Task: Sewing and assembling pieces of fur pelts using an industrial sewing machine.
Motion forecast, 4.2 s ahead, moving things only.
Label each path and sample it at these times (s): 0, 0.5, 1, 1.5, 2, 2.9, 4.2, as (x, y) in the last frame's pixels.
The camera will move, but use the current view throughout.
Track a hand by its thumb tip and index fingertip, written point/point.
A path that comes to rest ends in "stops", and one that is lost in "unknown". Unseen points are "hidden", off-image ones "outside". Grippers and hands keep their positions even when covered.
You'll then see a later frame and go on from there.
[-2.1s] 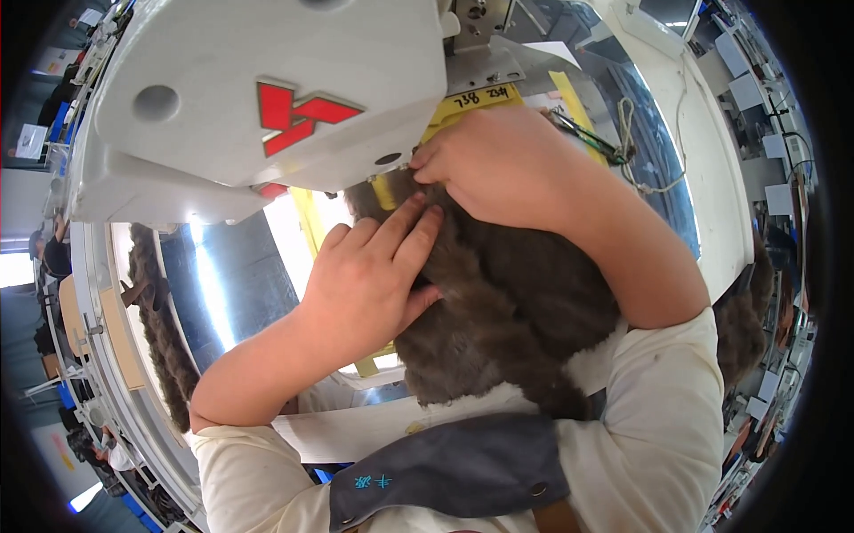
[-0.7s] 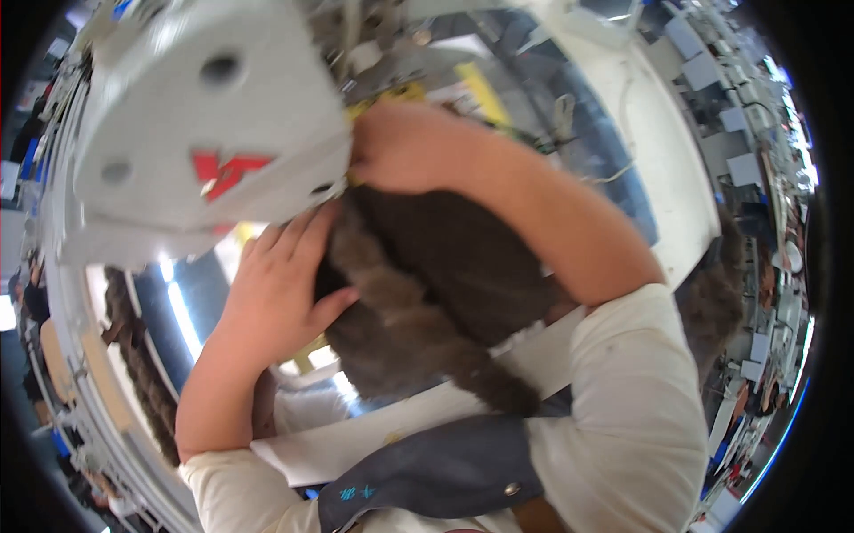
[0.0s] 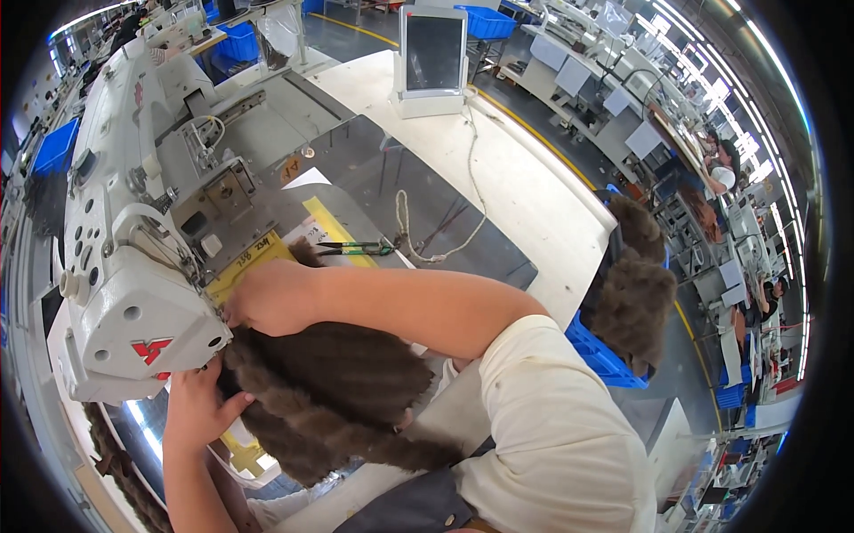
brown fur panel: (340, 380) (341, 387) (344, 386) (347, 393) (346, 395) (275, 411) (275, 411)
brown fur handle strip: (320, 424) (320, 428) (327, 428) (335, 433) (335, 435) (324, 472) (258, 460)
left hand: (242, 405)/(217, 345) (248, 404)/(221, 354) (248, 408)/(223, 347) (259, 421)/(234, 354) (261, 420)/(238, 363) (304, 473)/(312, 441) (379, 513)/(349, 479)
right hand: (252, 320)/(239, 326) (270, 348)/(263, 350) (276, 355)/(279, 351) (278, 370)/(280, 365) (276, 373)/(276, 367) (366, 500)/(328, 449) (394, 491)/(405, 464)

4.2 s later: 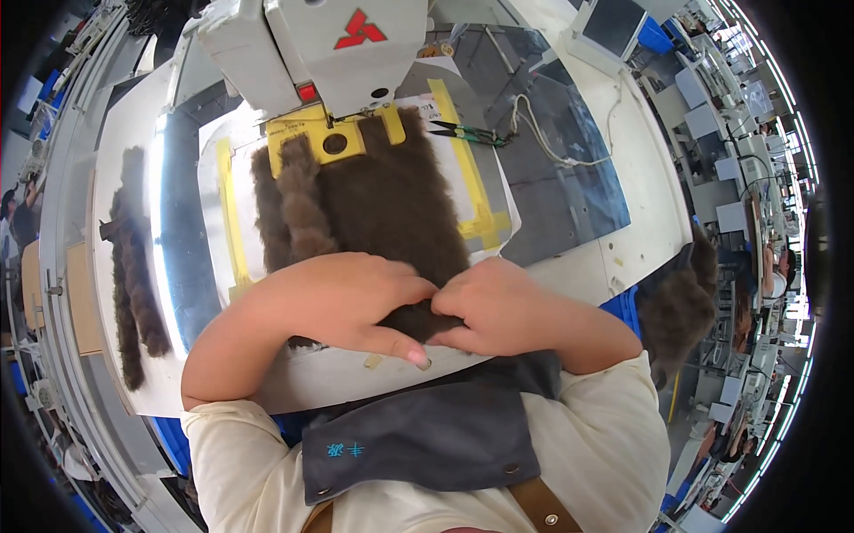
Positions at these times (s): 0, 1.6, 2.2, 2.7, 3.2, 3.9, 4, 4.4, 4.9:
brown fur handle strip: (318, 251) (312, 229) (309, 213) (312, 203) (311, 207) (330, 269) (342, 276) (348, 276) (351, 277)
green thread snips: (467, 133) (467, 133) (467, 133) (467, 133) (467, 133) (448, 136) (443, 144) (407, 215) hidden
left hand: (419, 358)/(400, 313) (412, 270)/(418, 236) (399, 262)/(399, 252) (397, 266)/(393, 258) (406, 262)/(395, 255) (368, 240)/(375, 212) (366, 238)/(370, 208) (368, 233)/(379, 201) (377, 232)/(390, 208)
right hand: (439, 345)/(460, 323) (426, 268)/(426, 241) (435, 244)/(422, 234) (437, 254)/(432, 237) (431, 259)/(429, 242) (471, 137)/(464, 125) (468, 137)/(448, 117) (473, 203)/(457, 179) (430, 209)/(445, 209)

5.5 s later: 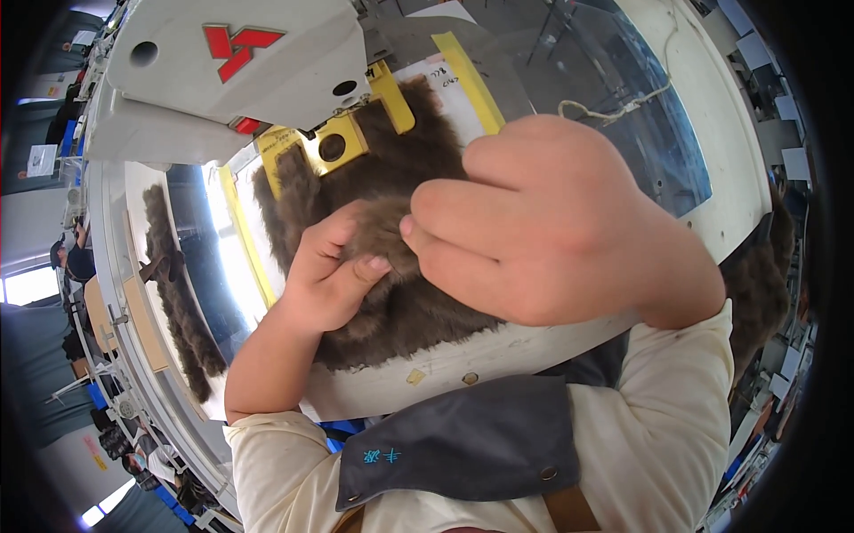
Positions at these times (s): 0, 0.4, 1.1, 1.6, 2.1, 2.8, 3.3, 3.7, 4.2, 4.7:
brown fur handle strip: (366, 317) (361, 315) (378, 298) (392, 291) (406, 276) stops
left hand: (387, 259)/(402, 218) (386, 246)/(396, 207) (397, 231)/(398, 215) (360, 211)/(379, 156) (379, 176)/(382, 155) (372, 177)/(379, 159) (378, 171)/(385, 154) (386, 170)/(387, 151) (382, 173)/(385, 150) (379, 176)/(382, 157)
right hand: (454, 233)/(483, 239) (466, 196)/(463, 188) (397, 221)/(412, 201) (395, 130)/(380, 99) (385, 115)/(373, 86) (389, 97)/(380, 75) (391, 96)/(380, 69) (440, 122)/(415, 117) (432, 117)/(405, 117) (425, 115)/(405, 118)

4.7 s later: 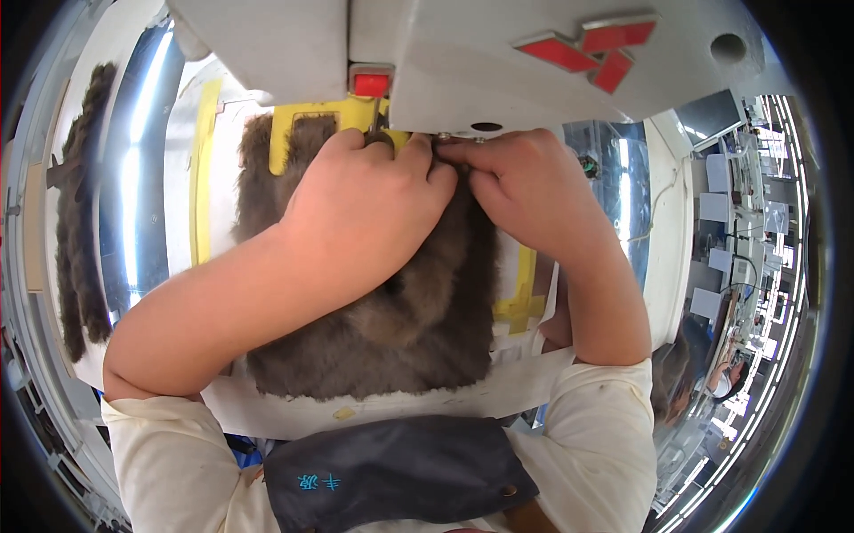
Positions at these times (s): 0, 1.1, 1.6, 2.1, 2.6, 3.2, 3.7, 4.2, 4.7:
brown fur handle strip: (391, 320) (405, 319) (413, 298) (411, 282) (388, 283) (368, 288) (365, 312) (379, 330) (366, 320)
left hand: (400, 200)/(414, 181) (398, 241)/(442, 192) (395, 227)/(437, 176) (389, 208)/(422, 151) (381, 209)/(409, 160) (365, 197)/(397, 158) (369, 217)/(392, 182) (367, 260)/(414, 201) (353, 266)/(419, 184)
right hand: (482, 168)/(453, 154) (489, 163)/(462, 151) (490, 147)/(478, 142) (493, 121)/(483, 100) (490, 166)/(469, 143) (471, 174)/(438, 154) (467, 189)/(438, 174) (478, 204)/(450, 196) (469, 210)/(443, 195)

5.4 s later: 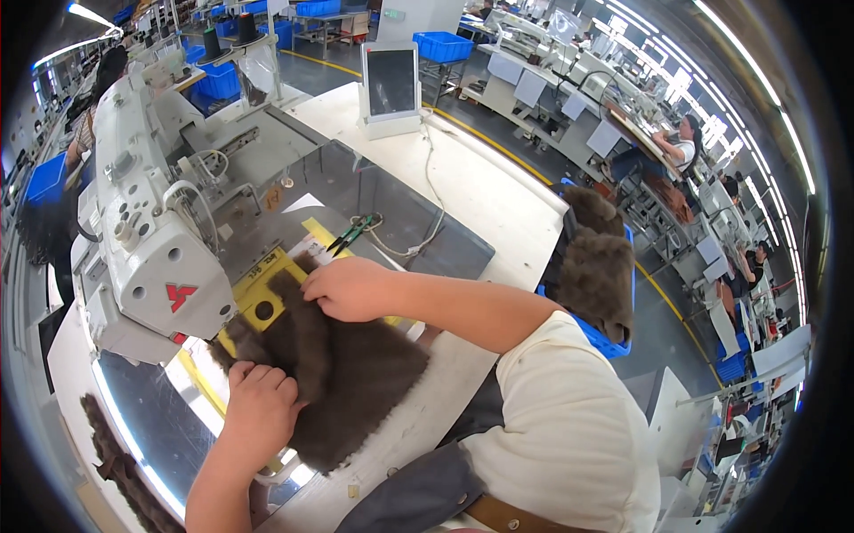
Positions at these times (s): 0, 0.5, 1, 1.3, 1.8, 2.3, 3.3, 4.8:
brown fur panel: (334, 366) (346, 370) (462, 283) (607, 245) (653, 260) (593, 268) hidden hidden
brown fur handle strip: (307, 380) (331, 396) (445, 331) (555, 253) (603, 274) (571, 261) hidden hidden
left hand: (302, 410)/(291, 403) (326, 419)/(316, 411) (351, 423)/(335, 380) (340, 415)/(331, 375) (328, 408)/(323, 369) (325, 406)/(320, 367) outside unknown
right hand: (324, 305)/(311, 300) (358, 323)/(358, 307) (502, 243)/(480, 221) (627, 203)/(613, 192) (675, 209)/(658, 200) (620, 253)/(613, 241) (420, 271)/(421, 267) (417, 268)/(423, 264)

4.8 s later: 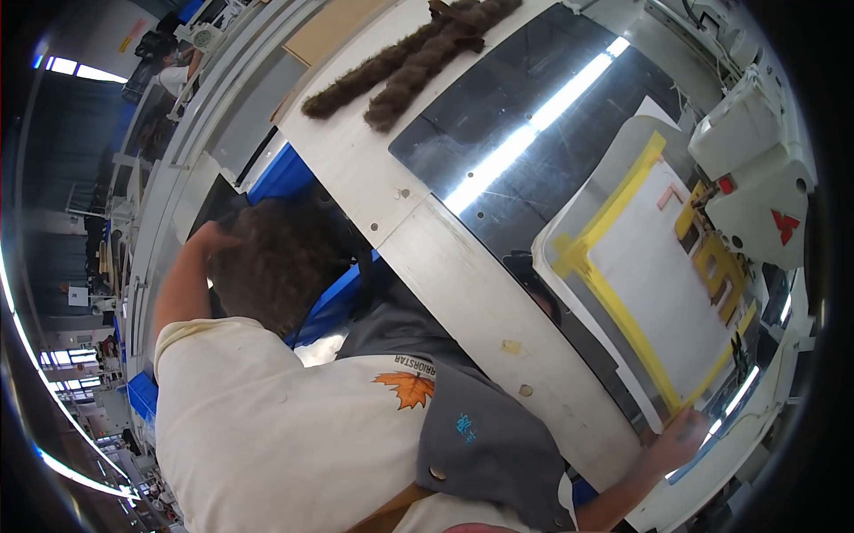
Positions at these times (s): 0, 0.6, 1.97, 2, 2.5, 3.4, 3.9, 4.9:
brown fur panel with black tabs: (274, 264) (273, 261) (668, 440) (669, 439) (699, 433) (597, 366) (587, 357) (619, 344)
left hand: (238, 243)/(231, 237) (238, 237)/(234, 229) (675, 356)/(704, 344) (685, 353)/(713, 342) (671, 341)/(719, 265) (658, 265)/(685, 239) (657, 209)/(668, 180) (642, 263)/(651, 209)
right hand: (690, 411)/(690, 417) (683, 415)/(686, 418) (637, 502)/(695, 435) (644, 495)/(701, 438) (707, 471)/(730, 465) (696, 315)/(699, 297) (717, 326)/(714, 344) (699, 372)/(708, 357)

